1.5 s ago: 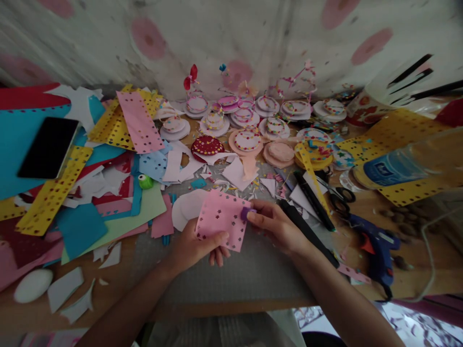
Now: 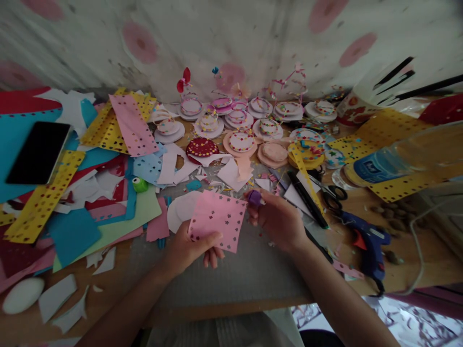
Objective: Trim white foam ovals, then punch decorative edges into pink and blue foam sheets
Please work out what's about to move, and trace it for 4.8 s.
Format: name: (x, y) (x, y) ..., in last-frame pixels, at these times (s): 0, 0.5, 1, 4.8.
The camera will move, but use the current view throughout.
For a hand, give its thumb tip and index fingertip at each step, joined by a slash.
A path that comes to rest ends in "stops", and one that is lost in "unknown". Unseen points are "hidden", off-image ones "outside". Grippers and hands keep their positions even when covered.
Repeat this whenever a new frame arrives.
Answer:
pink punched foam square: (218, 220) (210, 214) (216, 205) (106, 203)
small purple craft punch: (254, 199) (258, 214) (254, 221) hidden
black smartphone: (39, 153) (39, 153) (39, 153) (8, 171)
left hand: (223, 234)/(220, 246) (215, 227)/(212, 241) (208, 215)/(216, 236) (66, 135)/(66, 137)
right hand: (261, 193)/(250, 197) (251, 200)/(243, 200) (239, 220)/(231, 221) unknown

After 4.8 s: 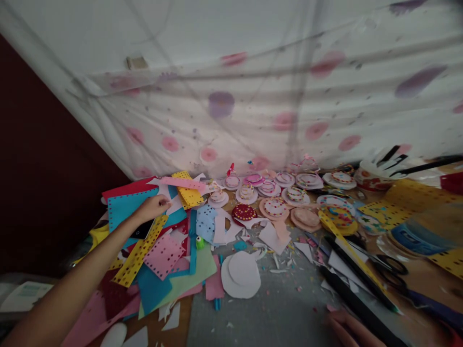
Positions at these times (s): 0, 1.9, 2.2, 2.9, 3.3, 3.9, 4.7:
large blue foam sheet: (129, 209) (133, 215) (110, 196) (201, 246) (243, 286) (244, 284) (248, 291)
black smartphone: (145, 226) (189, 211) stops
left hand: (172, 204)/(170, 204) (121, 205)/(113, 214) (91, 178)/(75, 183) (233, 290)/(233, 292) (284, 337)/(288, 342) outside (239, 323)/outside

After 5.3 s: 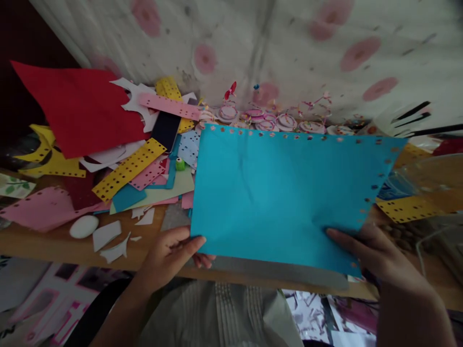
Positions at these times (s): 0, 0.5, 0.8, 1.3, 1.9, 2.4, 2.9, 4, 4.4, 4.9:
small purple craft punch: (305, 238) (309, 217) (266, 245) (260, 246) (257, 244) (256, 248) (254, 247) (246, 243) (245, 242) (264, 223)
large blue foam sheet: (282, 195) (216, 164) (231, 183) (228, 189) (226, 191) (225, 191) (224, 192) (216, 193) (214, 192) (212, 191)
left hand: (205, 240)/(206, 253) (227, 222)/(237, 239) (244, 228)/(236, 254) (243, 229)/(233, 257) (245, 234)/(239, 257) (244, 238)/(227, 255) (247, 241)/(234, 256) (261, 246)/(257, 244) (256, 241)/(255, 244) (231, 224)/(229, 224)
right hand: (331, 229)/(323, 224) (309, 220)/(303, 206) (269, 240)/(261, 248) (265, 237)/(256, 248) (259, 240)/(253, 246) (259, 244)/(252, 248) (257, 244)/(247, 244) (246, 241)/(242, 247) (244, 241)/(241, 243) (264, 223)/(261, 220)

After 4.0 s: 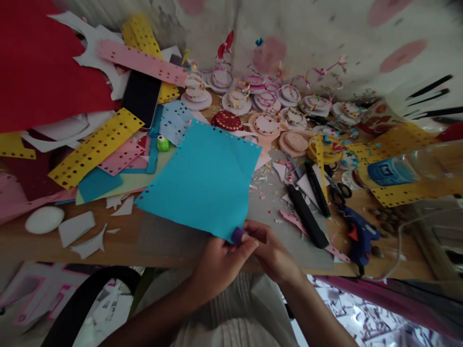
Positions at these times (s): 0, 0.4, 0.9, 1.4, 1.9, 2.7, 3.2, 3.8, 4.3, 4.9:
small purple craft punch: (238, 236) (237, 235) (258, 213) (267, 200) (252, 230) (245, 233) (241, 232) (242, 233) (265, 204) (276, 199)
large blue foam sheet: (205, 179) (203, 179) (201, 178) (202, 175) (191, 176) (196, 169) (201, 186) (196, 190) (196, 186) (184, 174)
left hand: (255, 240)/(250, 235) (249, 234)/(248, 235) (222, 216)/(220, 215) (223, 215)/(229, 218) (226, 221)/(224, 255) (231, 231)/(227, 263) (248, 244)/(246, 224) (227, 228)/(226, 227) (207, 219)/(202, 205) (210, 225)/(209, 217)
right hand: (239, 236)/(234, 239) (236, 235)/(232, 235) (259, 214)/(255, 209) (274, 196)/(261, 198) (255, 226)/(250, 231) (250, 232)/(241, 235) (243, 231)/(239, 232) (243, 234)/(239, 236) (263, 206)/(260, 202) (284, 189)/(264, 197)

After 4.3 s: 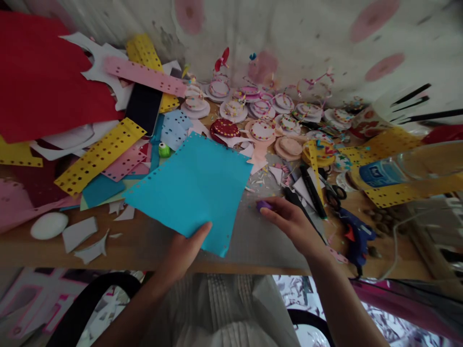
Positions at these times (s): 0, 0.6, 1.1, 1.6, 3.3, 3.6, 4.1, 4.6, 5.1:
small purple craft punch: (263, 206) (272, 202) (254, 231) (251, 231) (245, 233) (243, 228) (234, 224) (232, 224) (237, 223)
large blue foam sheet: (197, 190) (185, 179) (185, 180) (182, 178) hidden hidden (196, 191) stops
left hand: (207, 222)/(202, 209) (210, 227)/(209, 220) (217, 227)/(212, 215) (216, 226)/(210, 218) unknown
right hand: (260, 208)/(258, 204) (280, 192)/(262, 200) (254, 227)/(247, 232) (254, 228)/(246, 236) (248, 231)/(242, 236) (245, 227)/(240, 231) (233, 224)/(236, 229) (230, 226)/(234, 230) (241, 221)/(234, 225)

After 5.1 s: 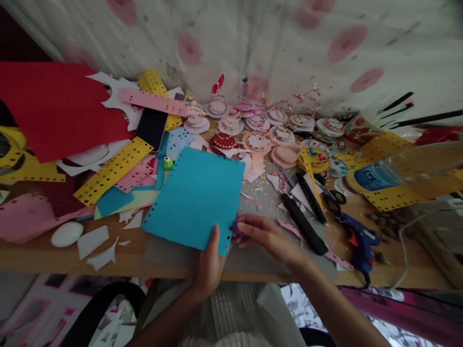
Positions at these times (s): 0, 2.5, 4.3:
small purple craft punch: (236, 227) (268, 213) (249, 232)
large blue foam sheet: (198, 199) (195, 199) (177, 191)
left hand: (218, 223)/(226, 223) (208, 229)/(207, 223) (220, 250)/(216, 238)
right hand: (238, 224)/(234, 230) (269, 206)/(260, 206) (252, 229)/(245, 221)

